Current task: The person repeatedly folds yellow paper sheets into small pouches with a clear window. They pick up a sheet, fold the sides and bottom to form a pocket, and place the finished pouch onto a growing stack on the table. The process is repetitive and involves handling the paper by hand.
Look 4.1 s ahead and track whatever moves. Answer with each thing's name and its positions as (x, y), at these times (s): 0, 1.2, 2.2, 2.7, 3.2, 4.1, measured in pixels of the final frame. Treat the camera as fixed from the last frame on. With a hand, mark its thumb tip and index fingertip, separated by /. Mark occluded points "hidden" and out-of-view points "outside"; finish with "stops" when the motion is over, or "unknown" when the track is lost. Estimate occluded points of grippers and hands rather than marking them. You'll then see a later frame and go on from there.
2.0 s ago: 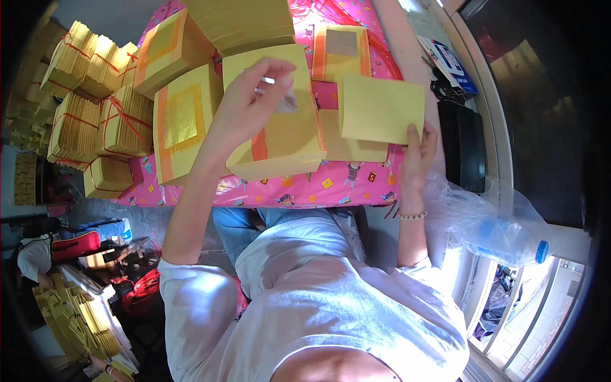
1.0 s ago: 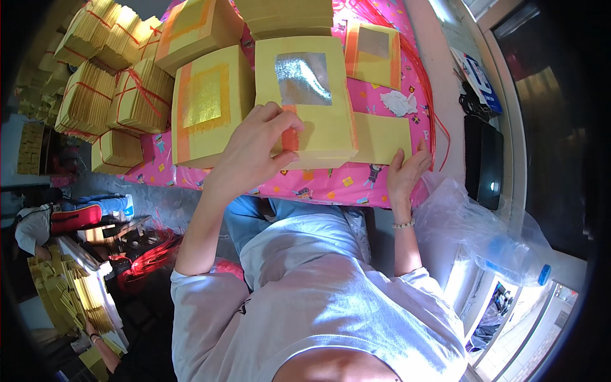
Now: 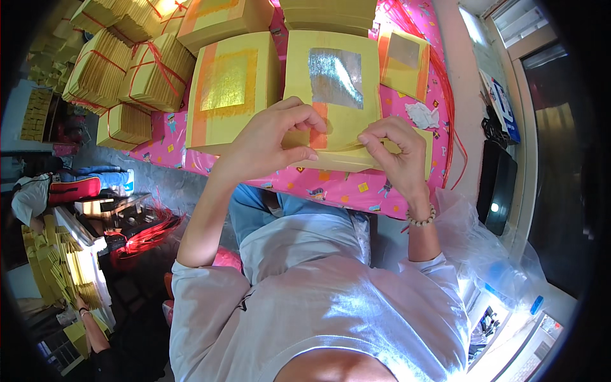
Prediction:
yellow joss paper sheets: (332, 91) (333, 88) (344, 74) (339, 94) (336, 97) (343, 85)
left hand: (312, 154)/(320, 131) (313, 158)/(322, 129) (305, 92)/(309, 89) (299, 124)/(310, 118) (298, 128)/(306, 124) (309, 66)/(310, 56)
right hand: (363, 140)/(369, 138) (365, 134)/(370, 140) (430, 77)/(410, 70) (353, 100)/(357, 90) (348, 107)/(352, 94) (367, 93)/(354, 87)

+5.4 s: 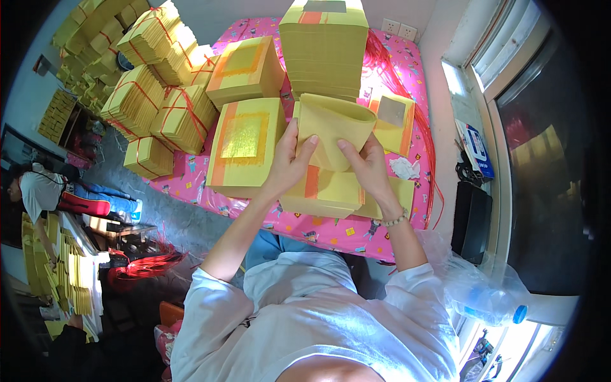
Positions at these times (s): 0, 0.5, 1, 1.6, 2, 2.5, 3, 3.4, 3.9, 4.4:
yellow joss paper sheets: (334, 131) (341, 128) (339, 130) (340, 134) (344, 141) (345, 148) (346, 152) (351, 165) (349, 176) (352, 170)
left hand: (317, 135)/(316, 115) (331, 117)/(331, 101) (335, 112)/(336, 107) (335, 118)/(335, 106) (332, 131)/(332, 116) (328, 144)/(324, 131) (328, 147)/(326, 132) (337, 150)/(338, 129) (339, 156)/(344, 141) (347, 151)/(351, 135)
right hand: (341, 143)/(343, 122) (353, 125)/(354, 110) (354, 121)/(351, 113) (354, 126)/(355, 111) (356, 141)/(363, 119) (353, 157)/(362, 130) (355, 160)/(360, 134) (374, 149)/(370, 141) (379, 165)/(371, 168) (372, 181)/(363, 181)

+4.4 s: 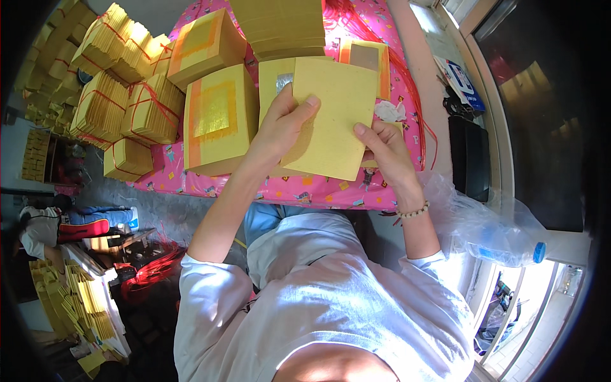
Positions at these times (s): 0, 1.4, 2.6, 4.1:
yellow joss paper sheets: (330, 117) (361, 134) (371, 143) (356, 136)
yellow joss paper sheets: (279, 82) (279, 82) (279, 82) (303, 107)
left hand: (320, 96)/(322, 81) (340, 112)/(331, 102) (297, 162)/(302, 133) (282, 158)/(283, 144)
right hand: (355, 125)/(346, 127) (375, 140)/(371, 130) (389, 152)/(408, 142) (330, 149)/(332, 144)

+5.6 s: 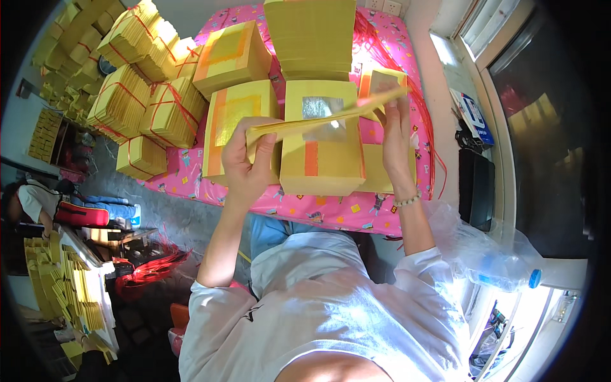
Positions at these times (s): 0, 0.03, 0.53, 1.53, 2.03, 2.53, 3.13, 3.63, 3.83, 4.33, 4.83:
yellow joss paper sheets: (327, 118) (326, 123) (321, 126) (344, 151) (343, 163) (340, 161) (347, 174) (343, 159) (349, 152) (339, 127) (339, 118)
left hand: (271, 134)/(274, 123) (270, 136)/(272, 124) (274, 138)/(269, 118) (283, 136)/(291, 115) (292, 151)/(303, 131) (288, 148)/(293, 126) (303, 167)/(327, 151) (321, 158)/(335, 131) (324, 157)/(321, 128) (324, 132)/(320, 113) (329, 115)/(332, 101)
right hand: (385, 102)/(382, 87) (384, 101)/(380, 86) (384, 97)/(374, 86) (430, 162)/(394, 132) (405, 146)/(380, 132) (411, 154)/(383, 134) (395, 154)/(371, 136) (347, 136)/(329, 101) (345, 140)/(331, 102) (339, 143)/(349, 109) (345, 113)/(348, 96)

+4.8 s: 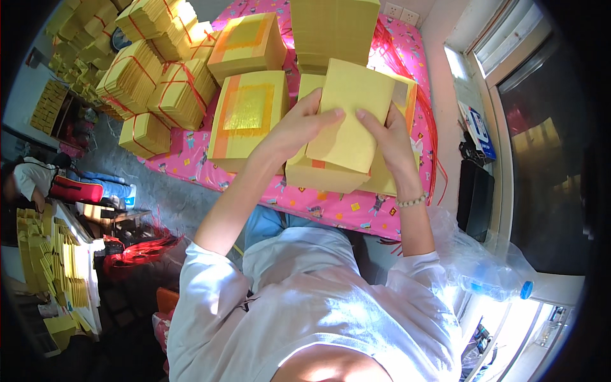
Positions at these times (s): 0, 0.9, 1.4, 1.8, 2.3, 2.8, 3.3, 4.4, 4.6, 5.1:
yellow joss paper sheets: (351, 116) (356, 116) (358, 125) (362, 141) (361, 148) (362, 148) (363, 143) (368, 160) (372, 170) (400, 175)
left hand: (343, 111)/(346, 99) (340, 107)/(346, 95) (335, 117)/(337, 106) (336, 123)/(339, 115) (346, 122)/(351, 117) (348, 121)/(355, 119) (339, 120)/(345, 109) (331, 143)/(334, 133) (333, 155)/(336, 146) (347, 161)/(348, 150)
right hand: (358, 111)/(362, 95) (357, 129)/(372, 101) (363, 131)/(366, 113) (368, 130)/(362, 125) (385, 116)/(376, 115) (373, 143)/(366, 134) (358, 167)/(351, 170) (373, 162)/(367, 170) (377, 166)/(373, 168) (405, 181)/(404, 173)

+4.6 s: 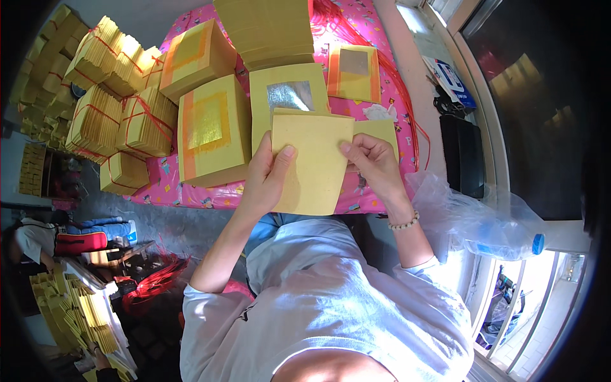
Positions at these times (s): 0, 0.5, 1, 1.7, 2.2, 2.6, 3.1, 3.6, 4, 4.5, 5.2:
yellow joss paper sheets: (311, 162) (341, 158) (375, 137) (365, 147) (375, 137) stops
yellow joss paper sheets: (289, 96) (289, 96) (289, 96) (289, 96) (289, 96) (283, 117) (282, 116) (283, 116) (283, 109) (286, 118) (299, 118)
left hand: (293, 147)/(296, 136) (308, 149)/(309, 137) (283, 161)/(280, 147) (280, 168)/(279, 151) (277, 170)/(277, 151) (277, 171)/(275, 151) (276, 170)/(275, 150) (277, 172)/(274, 150) (292, 155)/(288, 132) (277, 158)/(286, 146) (277, 137)/(292, 137)
right hand: (344, 145)/(341, 149) (379, 153)/(377, 145) (404, 149)/(408, 144) (389, 157)/(398, 152) (348, 156)/(356, 140) (321, 160)/(325, 151) (322, 149)/(324, 148) (321, 148)/(324, 146) (318, 138)/(323, 135) (325, 157)/(310, 132) (315, 150)/(321, 102)

